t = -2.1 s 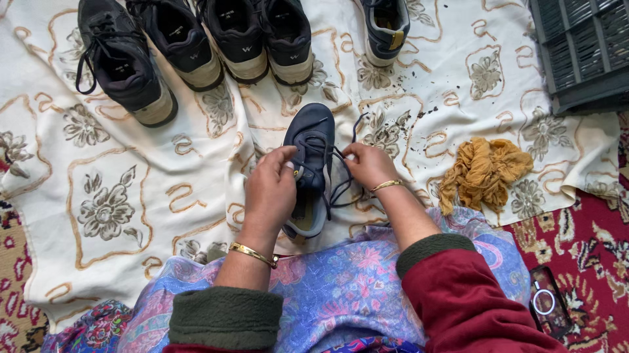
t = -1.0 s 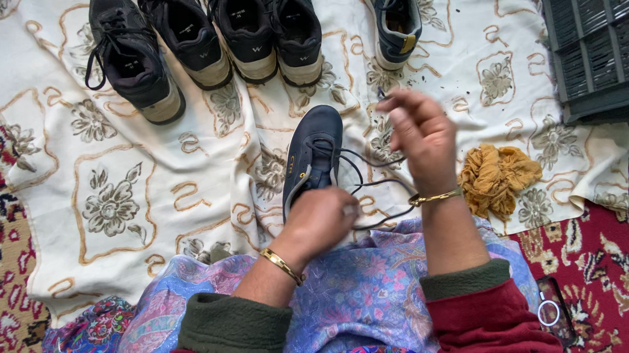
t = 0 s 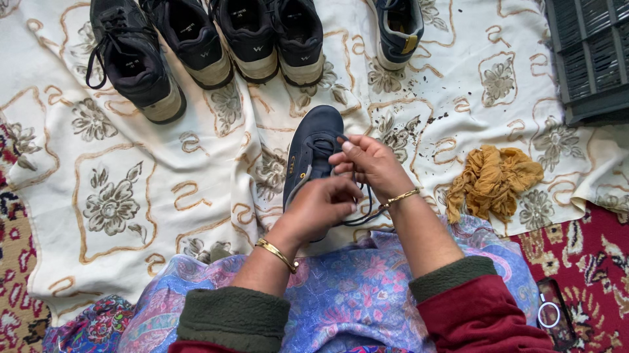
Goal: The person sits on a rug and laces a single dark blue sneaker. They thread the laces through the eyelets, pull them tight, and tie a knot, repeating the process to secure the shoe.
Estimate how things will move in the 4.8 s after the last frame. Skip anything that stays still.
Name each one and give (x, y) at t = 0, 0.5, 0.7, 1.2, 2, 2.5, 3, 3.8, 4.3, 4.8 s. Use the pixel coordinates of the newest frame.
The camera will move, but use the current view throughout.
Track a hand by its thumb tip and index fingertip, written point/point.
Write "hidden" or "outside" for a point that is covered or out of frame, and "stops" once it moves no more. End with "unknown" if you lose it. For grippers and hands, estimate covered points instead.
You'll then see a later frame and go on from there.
dark blue sneaker: (313, 167) (316, 169) (319, 168) (317, 171) (301, 171) (300, 171) (300, 172) (303, 174) stops
dark blue shoelace: (356, 181) (347, 192) (351, 197) (354, 199) (369, 179) stops
left hand: (352, 210)/(358, 200) (313, 176)/(311, 154) (312, 166)/(309, 160) (301, 154)/(302, 153) (289, 150)/(289, 143) (287, 149)/(287, 144) (288, 150)/(286, 144) (300, 152)/(293, 148) (305, 161)/(299, 155) (295, 152)/(297, 149)
right hand: (350, 145)/(341, 144) (339, 151)/(333, 142) (327, 162)/(329, 158) (320, 169)/(326, 165) (305, 149)/(307, 147) (299, 148)/(303, 148) (296, 148)/(302, 147) (303, 148)/(310, 147) (310, 152)/(316, 144) (313, 148)/(318, 136)

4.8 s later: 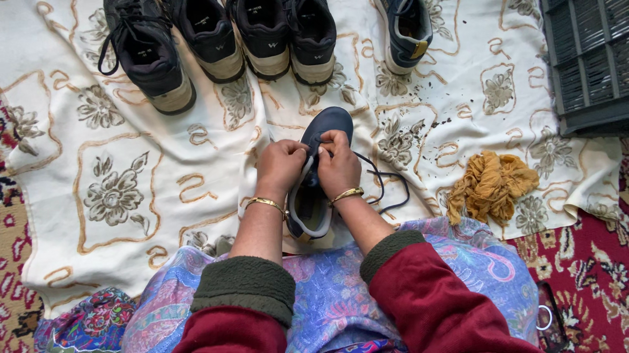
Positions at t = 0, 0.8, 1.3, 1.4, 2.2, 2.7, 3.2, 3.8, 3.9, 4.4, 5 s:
dark blue sneaker: (314, 174) (323, 172) (339, 169) (342, 171) (334, 172) (355, 169) (354, 169) (353, 168) (352, 170) (346, 169) (350, 183)
dark blue shoelace: (374, 176) (340, 153) (324, 150) (325, 149) (334, 148) (354, 147) (346, 139) (350, 143) (348, 143) (342, 139) (357, 163)
left hand: (304, 151)/(305, 148) (297, 131)/(300, 135) (186, 106)/(193, 109) (185, 107)/(194, 107) (314, 148)/(303, 157) (213, 107)/(223, 128) (341, 144)/(324, 160) (338, 147)/(329, 145) (333, 142)/(324, 140) (320, 146)/(308, 143) (341, 153)/(298, 127)
right hand: (322, 148)/(327, 136) (342, 173)/(366, 144) (367, 175)/(392, 150) (369, 171)/(402, 143) (356, 164)/(361, 163) (381, 162)/(386, 162) (376, 162)/(381, 164) (373, 164)/(378, 165) (373, 164)/(376, 165) (365, 168)/(374, 173) (353, 197)/(354, 178)

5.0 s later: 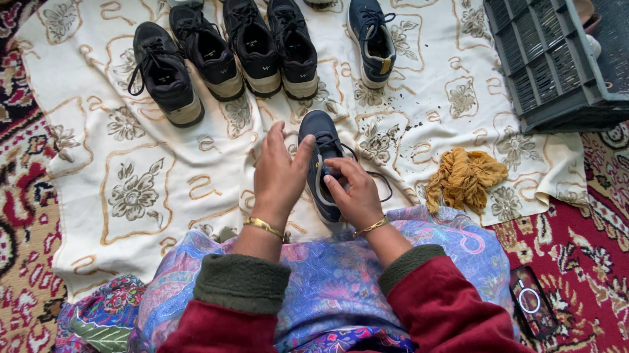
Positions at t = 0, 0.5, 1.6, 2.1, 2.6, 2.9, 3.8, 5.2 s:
left hand: (311, 138)/(277, 122) (323, 153)/(305, 147) (300, 145)/(299, 143) (295, 150)/(296, 145) (291, 153)/(299, 146) (295, 151)/(300, 145) (373, 195)/(371, 199) (326, 170)/(319, 154)
right hand: (327, 178)/(327, 163) (315, 189)/(316, 182) (349, 150)/(348, 148) (363, 159)/(363, 154) (354, 169)/(356, 173) (389, 135)/(389, 146) (401, 118)/(385, 120) (336, 168)/(335, 161)

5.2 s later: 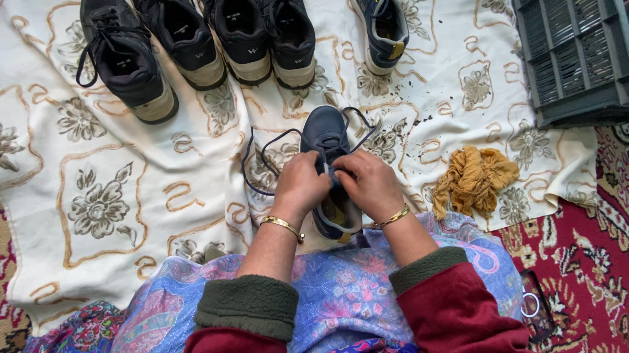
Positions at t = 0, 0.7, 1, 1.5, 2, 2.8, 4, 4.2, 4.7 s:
dark blue shoelace: (324, 146) (323, 145) (318, 143) (317, 144) (318, 143) (316, 142) (316, 139) (295, 140) (295, 152)
left hand: (324, 173)/(316, 153) (311, 169)/(313, 159) (303, 169)/(306, 158) (308, 168)/(310, 157) (308, 167)/(309, 158) (311, 165)/(306, 154) (274, 129)/(277, 131) (214, 119)/(218, 121) (263, 104)/(263, 107)
right hand: (338, 173)/(337, 165) (344, 166)/(344, 156) (319, 162)/(319, 158) (320, 161)/(320, 159) (318, 158)/(318, 158) (320, 159)/(321, 159) (352, 158)/(371, 138) (358, 159)/(382, 136) (361, 161)/(384, 135)

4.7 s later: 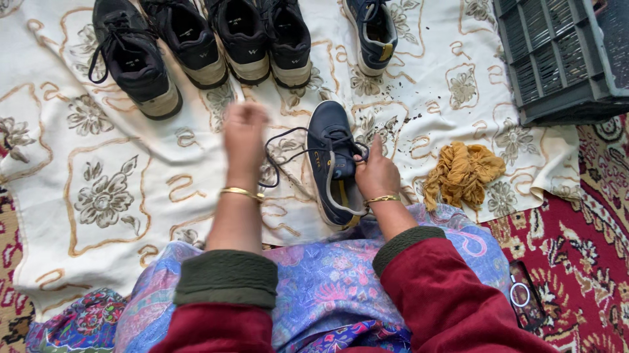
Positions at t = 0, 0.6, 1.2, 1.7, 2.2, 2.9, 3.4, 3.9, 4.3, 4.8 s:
dark blue shoelace: (295, 147) (305, 140) (292, 141) (293, 145) (294, 145) (282, 143) (282, 181) (293, 191) (292, 186) (282, 165)
left hand: (265, 102)/(265, 106) (277, 132)/(275, 136) (272, 130)/(264, 130) (265, 144)/(268, 139) (282, 164)/(293, 158) (288, 168)/(298, 165) (294, 133)/(307, 142) (278, 127)/(281, 127) (291, 136)/(291, 161) (287, 128)/(296, 123)
right hand: (358, 159)/(380, 134) (355, 159)/(379, 133) (352, 164)/(370, 144) (353, 174)/(362, 161) (356, 166)/(366, 149) (310, 143)/(315, 145) (305, 164)/(307, 149) (297, 223)/(298, 212) (311, 200)/(313, 197) (299, 227)/(297, 210)

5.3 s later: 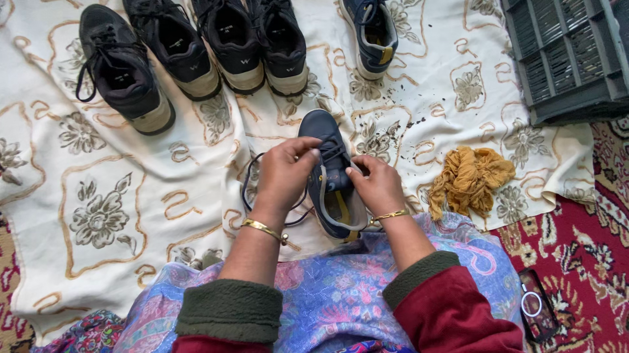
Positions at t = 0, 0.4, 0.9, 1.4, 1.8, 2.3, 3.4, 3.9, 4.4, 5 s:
dark blue shoelace: (295, 162) (278, 165) (275, 168) (275, 167) (275, 168) (276, 167) (355, 152) (388, 160) (400, 151) (338, 150)
left hand: (318, 152)/(317, 142) (330, 156)/(331, 150) (338, 159)/(336, 156) (341, 153)/(339, 155) (342, 153)/(340, 155) (341, 153)/(339, 157) (337, 156)/(347, 144) (337, 157)/(351, 145) (337, 154)/(331, 140) (288, 153)/(283, 150)
right hand: (349, 169)/(354, 159) (358, 160)/(354, 160) (359, 159)/(352, 154) (361, 159)/(355, 154) (358, 157)/(358, 151) (349, 158)/(353, 147) (470, 134)/(462, 135) outside (621, 172)/(601, 161) (392, 180)/(394, 171)

